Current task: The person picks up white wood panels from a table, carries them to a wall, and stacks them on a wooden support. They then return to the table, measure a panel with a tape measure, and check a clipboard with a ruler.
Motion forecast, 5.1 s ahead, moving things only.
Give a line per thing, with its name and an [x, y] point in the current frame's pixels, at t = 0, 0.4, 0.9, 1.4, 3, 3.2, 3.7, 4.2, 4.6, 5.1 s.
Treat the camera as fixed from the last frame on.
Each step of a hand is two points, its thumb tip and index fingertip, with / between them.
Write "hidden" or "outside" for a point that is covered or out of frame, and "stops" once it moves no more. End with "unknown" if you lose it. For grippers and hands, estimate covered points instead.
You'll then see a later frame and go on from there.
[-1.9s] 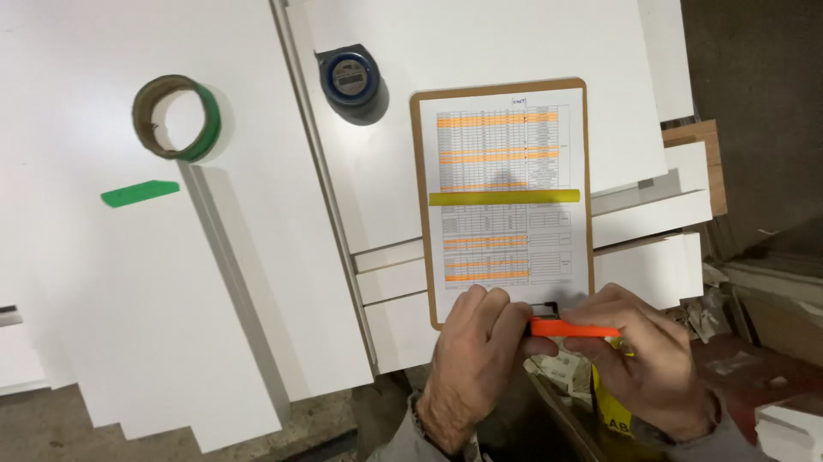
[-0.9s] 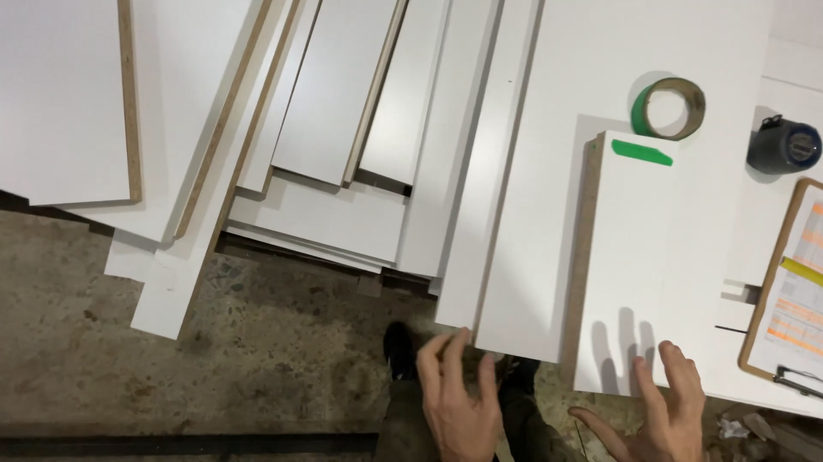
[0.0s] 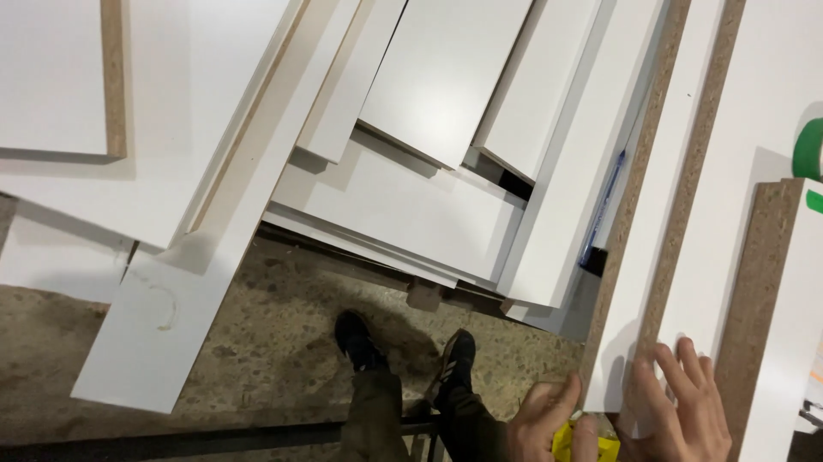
blue ballpoint pen: [603, 208] [603, 208] [603, 208] [603, 208] outside outside [473, 422] [468, 401] [486, 402] [501, 383]
short white wood strip: hidden [471, 361] [471, 361] [471, 361] [471, 361] [471, 361] [471, 361] [474, 371] [488, 384] [493, 362]
long white wood strip: hidden hidden [513, 339] [513, 339] [513, 339] [513, 339] [513, 339] [513, 339] [513, 339] [501, 305]
left hand: [575, 414]/[564, 380] [500, 343]/[503, 346] [357, 391]/[344, 375] [575, 275]/[582, 246] outside outside [489, 353]/[485, 340] [485, 351]/[512, 345] [488, 361]/[505, 344] [501, 322]/[527, 314]
right hand: [611, 411]/[639, 362] [634, 387]/[624, 357] [618, 371]/[622, 344] [610, 375]/[619, 347] outside outside [471, 408]/[458, 407] [472, 388]/[459, 383] [485, 387]/[479, 391] [503, 368]/[493, 373]

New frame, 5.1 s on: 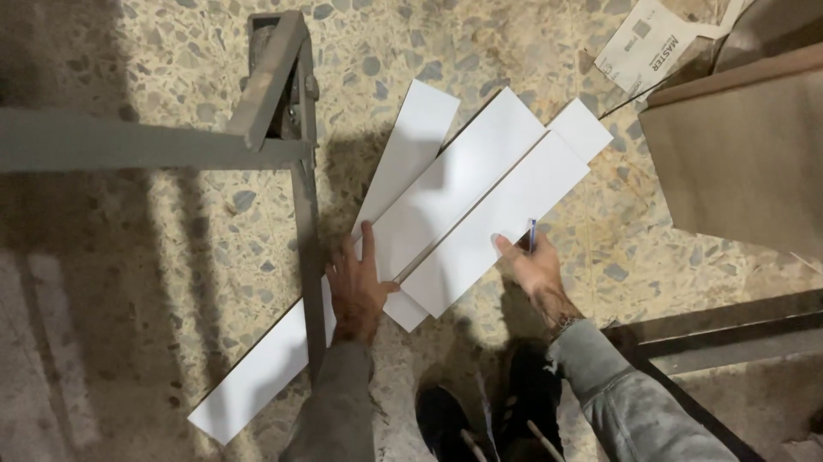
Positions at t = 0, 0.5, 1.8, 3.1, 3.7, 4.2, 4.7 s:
blue ballpoint pen: [531, 236] [520, 222] [511, 215] hidden hidden hidden hidden
short white wood strip: [495, 225] [488, 214] [474, 228] hidden hidden hidden hidden
medium white wood strip: [508, 203] [501, 196] [476, 201] hidden hidden hidden hidden
long white wood strip: [373, 257] [391, 225] [431, 252] hidden hidden hidden hidden
narrow white wood strip: [396, 173] [382, 183] [411, 181] hidden hidden hidden hidden
left hand: [396, 283]/[363, 224] [404, 255]/[353, 213] [426, 257]/[411, 249] unknown
right hand: [498, 237]/[515, 235] [476, 226]/[509, 217] [477, 226]/[492, 216] unknown

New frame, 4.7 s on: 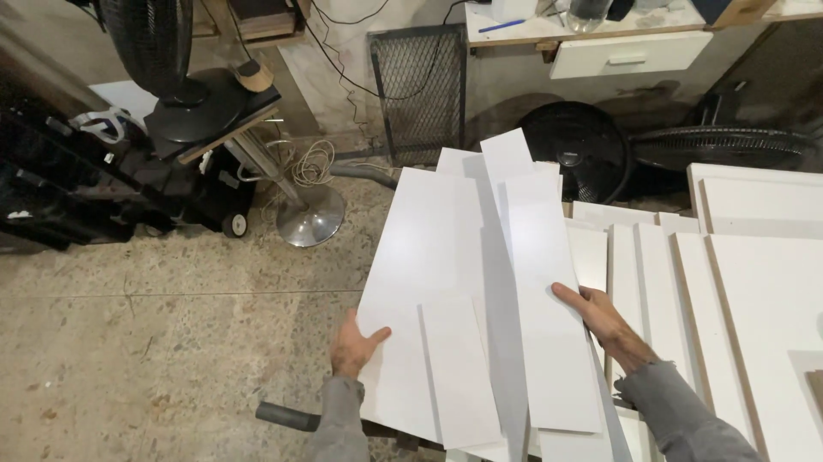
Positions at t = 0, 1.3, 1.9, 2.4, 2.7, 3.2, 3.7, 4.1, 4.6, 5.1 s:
blue ballpoint pen: hidden [544, 303] outside outside outside outside outside outside outside outside
short white wood strip: [550, 302] [512, 260] [534, 269] [534, 269] [534, 269] hidden hidden hidden hidden hidden
medium white wood strip: [548, 295] [510, 259] [526, 267] [526, 267] [526, 267] hidden hidden hidden hidden hidden
long white wood strip: [534, 295] [510, 345] [506, 329] [506, 329] [506, 329] hidden hidden hidden hidden hidden
large white panel: [444, 302] [433, 295] [428, 288] [428, 288] [428, 288] hidden hidden hidden hidden hidden
small white panel: [460, 372] [463, 357] [440, 350] [440, 350] hidden hidden hidden hidden hidden hidden
left hand: [388, 330]/[359, 311] [475, 377]/[445, 328] [451, 430]/[422, 409] outside outside outside outside outside outside outside
right hand: [558, 292]/[565, 293] [516, 315]/[541, 322] outside outside outside outside outside outside outside outside

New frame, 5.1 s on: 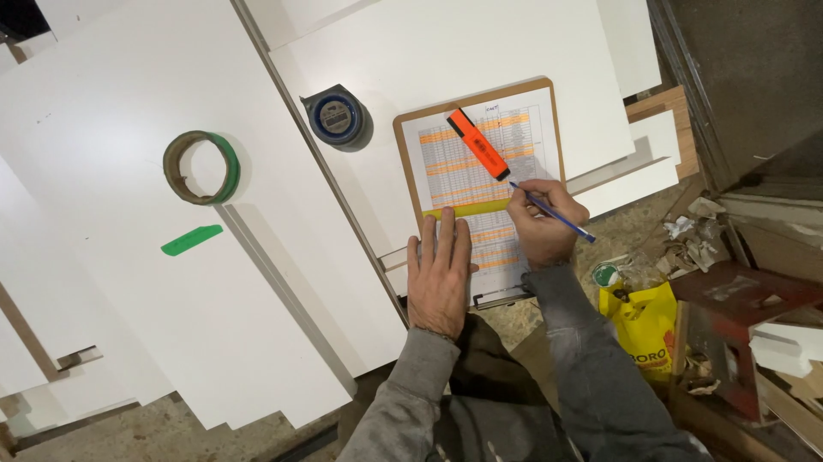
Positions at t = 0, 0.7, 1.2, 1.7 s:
blue ballpoint pen: [553, 213] [548, 212] [547, 213] [536, 144]
right hand: [518, 190]/[525, 184] [515, 190]/[520, 183] [513, 191]/[519, 186] [522, 170]/[539, 184]

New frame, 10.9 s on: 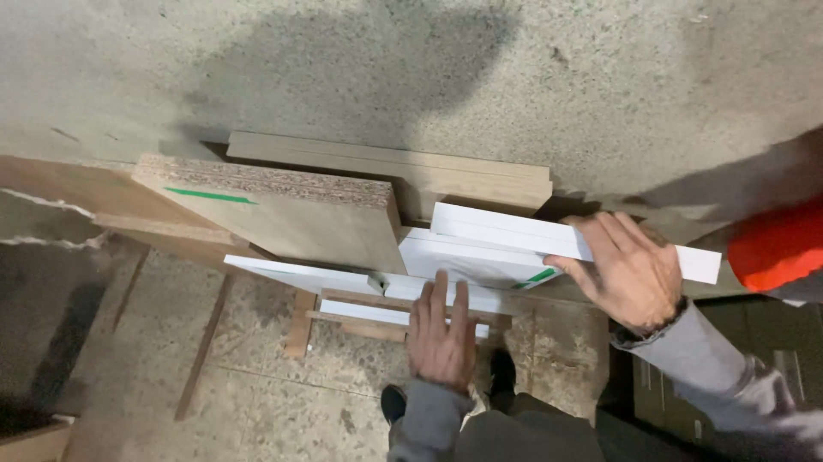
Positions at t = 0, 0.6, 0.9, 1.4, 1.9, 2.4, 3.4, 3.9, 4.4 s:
narrow white panel stack with green tape label: [572, 244] [547, 237] [546, 242] [639, 246] [563, 216] [554, 210] [548, 212] [533, 214] [535, 211]
left hand: [470, 318]/[456, 284] [477, 263]/[463, 244] [473, 261]/[461, 244] [474, 264]/[460, 246] [476, 261]/[461, 242] [468, 257]/[451, 242] [423, 234]/[370, 190] [428, 211]/[364, 189] [416, 209]/[369, 192]
right hand: [548, 262]/[577, 225] [519, 245]/[535, 210] [537, 252]/[552, 222] [696, 295]/[693, 268] [549, 219]/[578, 189] [532, 213]/[567, 185] [528, 217]/[573, 174] [585, 248]/[653, 213] [580, 238]/[631, 213]

